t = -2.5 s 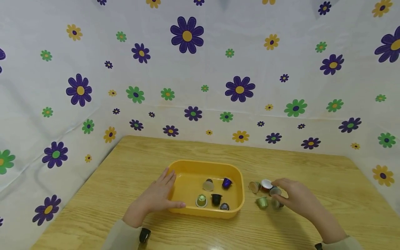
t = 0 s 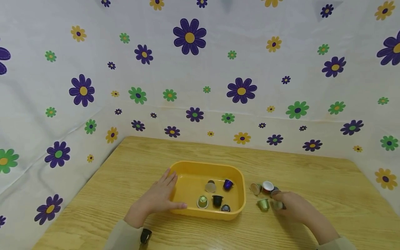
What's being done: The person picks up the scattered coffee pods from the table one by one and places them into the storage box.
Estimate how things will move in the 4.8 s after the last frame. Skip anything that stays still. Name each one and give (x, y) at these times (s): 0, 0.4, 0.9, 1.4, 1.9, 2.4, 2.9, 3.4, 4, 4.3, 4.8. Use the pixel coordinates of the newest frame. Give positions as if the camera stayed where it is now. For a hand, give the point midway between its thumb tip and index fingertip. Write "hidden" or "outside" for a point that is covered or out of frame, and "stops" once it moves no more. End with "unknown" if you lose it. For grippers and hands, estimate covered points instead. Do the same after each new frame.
dark gray coffee pod: (279, 205) (278, 199) (275, 190) (270, 185) (258, 184) (246, 182) (228, 182) (212, 183) (194, 182) (190, 182) (188, 184)
right hand: (264, 203) (262, 196) (259, 185) (255, 181) (245, 179) (233, 178) (216, 178) (201, 179) (185, 179) (180, 179) (179, 181)

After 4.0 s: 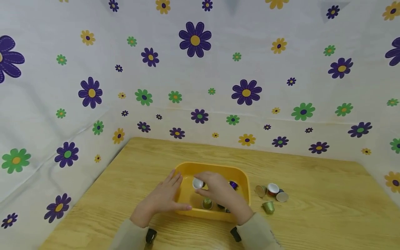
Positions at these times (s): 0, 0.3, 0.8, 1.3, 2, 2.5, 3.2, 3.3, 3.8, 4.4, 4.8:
dark gray coffee pod: (199, 183) (195, 183) (193, 185) (193, 185) (192, 187) (190, 200) stops
right hand: (189, 180) (185, 180) (184, 182) (183, 182) (182, 183) (184, 183) (199, 181) (202, 180) (219, 179) (241, 176) (257, 177)

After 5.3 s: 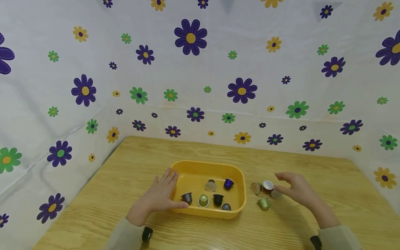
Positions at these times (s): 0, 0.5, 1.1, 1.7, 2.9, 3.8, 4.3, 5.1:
slate blue coffee pod: (276, 193) (276, 193) (276, 193) (275, 192) (276, 193) (279, 190) (277, 188) (261, 183)
right hand: (263, 177) (263, 180) (263, 183) (263, 185) (262, 189) (265, 189) (263, 185) (249, 180)

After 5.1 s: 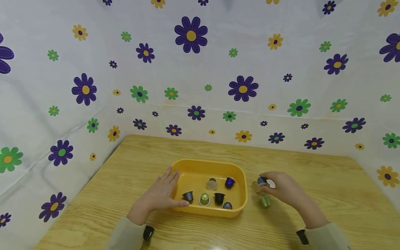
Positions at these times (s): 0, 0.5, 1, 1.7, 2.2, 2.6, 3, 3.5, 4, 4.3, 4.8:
slate blue coffee pod: (262, 182) (247, 181) (238, 183) (235, 183) (234, 183) (234, 194) stops
right hand: (250, 178) (235, 178) (227, 180) (225, 180) (224, 180) (225, 180) (225, 180) (228, 180) (236, 178) (243, 177) (254, 178)

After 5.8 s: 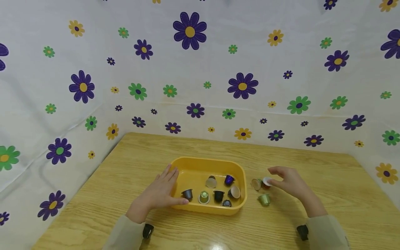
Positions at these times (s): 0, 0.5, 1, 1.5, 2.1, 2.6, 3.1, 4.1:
red coffee pod: (266, 183) (266, 183) (268, 182) (270, 181) (271, 176) (259, 174) (240, 174) (207, 173)
right hand: (257, 172) (256, 173) (255, 178) (256, 178) (256, 173) (246, 171) (229, 171) (197, 172)

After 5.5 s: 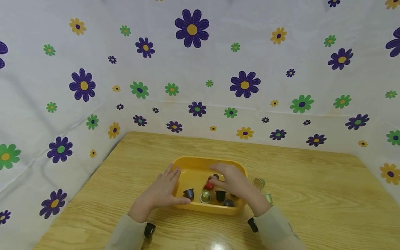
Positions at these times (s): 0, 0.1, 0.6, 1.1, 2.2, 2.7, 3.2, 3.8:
light green coffee pod: (268, 199) (268, 199) (268, 199) (268, 199) (266, 198) (266, 199) (266, 197) (265, 186)
right hand: (203, 171) (206, 171) (224, 174) (243, 178) (254, 195) (255, 197) (254, 195) (252, 182)

